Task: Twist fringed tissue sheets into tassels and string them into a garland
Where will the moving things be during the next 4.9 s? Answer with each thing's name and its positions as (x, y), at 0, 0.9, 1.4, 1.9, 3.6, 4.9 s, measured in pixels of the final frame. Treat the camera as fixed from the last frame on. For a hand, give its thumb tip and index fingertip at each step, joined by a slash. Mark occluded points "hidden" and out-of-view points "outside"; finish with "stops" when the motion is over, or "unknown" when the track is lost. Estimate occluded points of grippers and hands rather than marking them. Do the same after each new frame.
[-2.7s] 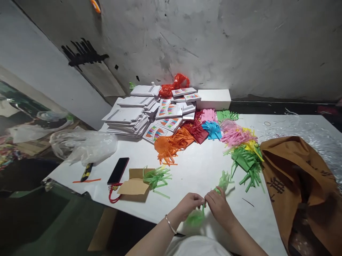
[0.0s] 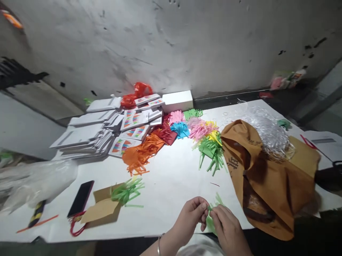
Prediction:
light green fringed tissue tassel: (212, 217) (171, 224) (171, 215) (171, 213) (116, 194) (116, 194)
loose crumpled pink fringed tissue sheet: (199, 128) (199, 128) (199, 128) (199, 128) (200, 129) (174, 149)
left hand: (209, 203)/(208, 210) (176, 210)/(180, 215) (174, 205)/(177, 209) (174, 203)/(174, 207) unknown
right hand: (214, 213)/(211, 221) (179, 214)/(180, 225) (178, 208)/(177, 217) (178, 206)/(177, 216) (192, 138)/(194, 135) (166, 145)/(167, 144)

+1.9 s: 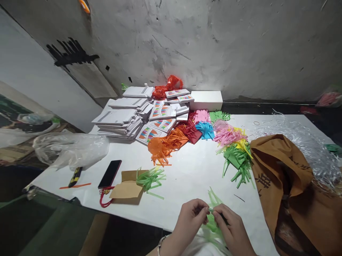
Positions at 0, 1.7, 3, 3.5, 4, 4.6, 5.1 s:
light green fringed tissue tassel: (213, 219) (148, 181) stops
loose crumpled pink fringed tissue sheet: (227, 133) (226, 132) (197, 144) (185, 172) stops
stack of pink fringed tissue sheets: hidden hidden (220, 141) (220, 140) (220, 140) (204, 157) (206, 159)
right hand: (216, 212)/(214, 222) (218, 141)/(220, 138) (193, 142)/(193, 141) (214, 146)/(216, 141) (218, 145)/(218, 148) (209, 161)/(208, 159) (206, 167)/(208, 172)

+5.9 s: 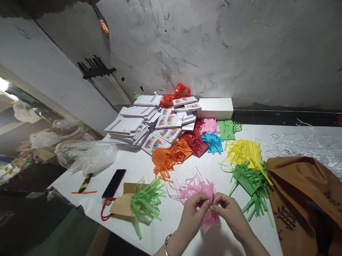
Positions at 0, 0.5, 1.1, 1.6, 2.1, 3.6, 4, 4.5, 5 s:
pink fringed tissue tassel: hidden hidden (207, 213) (204, 206) (193, 204) (207, 238) (208, 236) (215, 246) (219, 248)
stack of pink fringed tissue sheets: (209, 206) (212, 210) (218, 208) (217, 208) (246, 159) (235, 152) stops
left hand: (211, 201)/(211, 205) (213, 202)/(210, 206) (208, 216)/(206, 214) (199, 212)/(195, 210) (177, 207)/(174, 208) (183, 227)/(196, 221) outside/(209, 251) outside outside/(208, 254)
right hand: (209, 206)/(215, 209) (212, 206)/(216, 209) (217, 203)/(217, 202) (222, 195)/(219, 200) (258, 150)/(257, 149) (230, 253)/outside outside/(207, 255) outside/(226, 246) outside/(240, 247)

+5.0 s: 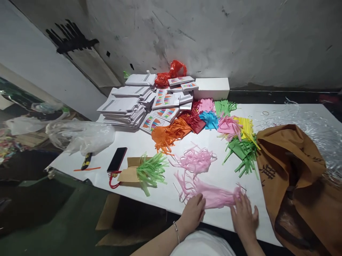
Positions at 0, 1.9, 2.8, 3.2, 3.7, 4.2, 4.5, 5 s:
pink fringed tissue tassel: (215, 197) (212, 190) (212, 190) (212, 191) (211, 189) (211, 190) (209, 188) (209, 188)
left hand: (201, 213)/(206, 202) (205, 190)/(202, 185) (205, 188)/(202, 184) (205, 186)/(205, 183) (206, 194)/(209, 190) (202, 191)/(205, 192) (201, 184)/(201, 188) (201, 184)/(200, 187)
right hand: (232, 204)/(231, 194) (220, 193)/(223, 196) (213, 199)/(207, 192) (213, 197)/(208, 190) (209, 193)/(209, 189) (215, 193)/(216, 192) (216, 188)/(218, 188) (214, 189)/(216, 189)

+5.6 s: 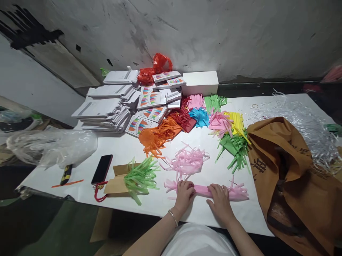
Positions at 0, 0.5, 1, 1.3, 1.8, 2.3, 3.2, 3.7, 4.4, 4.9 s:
left hand: (194, 191)/(196, 193) (194, 193)/(196, 195) (193, 191)/(195, 193) (196, 185)/(194, 187) (193, 188)/(196, 184) (198, 199)/(203, 188) (196, 192)/(195, 196) (196, 195)/(197, 197) (193, 188)/(194, 191) (196, 192)/(198, 195)
right hand: (208, 196)/(207, 188) (199, 198)/(200, 196) (212, 196)/(213, 196) (214, 192)/(216, 193) (195, 204)/(195, 191) (211, 204)/(212, 191) (201, 196)/(203, 193) (202, 195)/(203, 192) (207, 189)/(209, 187) (197, 194)/(199, 189)

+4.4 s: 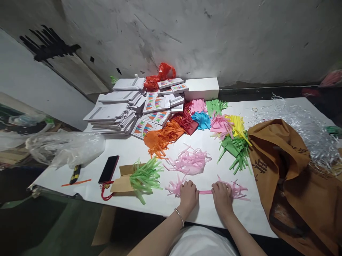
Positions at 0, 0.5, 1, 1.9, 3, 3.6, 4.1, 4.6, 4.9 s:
pink fringed tissue tassel: (205, 192) (200, 192) (200, 193) (203, 193) (226, 208) (268, 231) (276, 235) (280, 232) (278, 220)
left hand: (196, 188)/(196, 191) (199, 192)/(201, 195) (197, 192)/(199, 195) (197, 193)/(200, 195) (232, 198)/(230, 203) (275, 213)/(274, 219) (268, 193)/(264, 187) (283, 196)/(276, 196) (285, 207)/(271, 213)
right hand: (209, 189)/(211, 187) (200, 194)/(201, 189) (200, 196)/(201, 192) (205, 196)/(207, 195) (232, 201)/(225, 197) (281, 227)/(266, 228) (290, 232)/(272, 233) (292, 229)/(275, 225) (282, 219)/(271, 219)

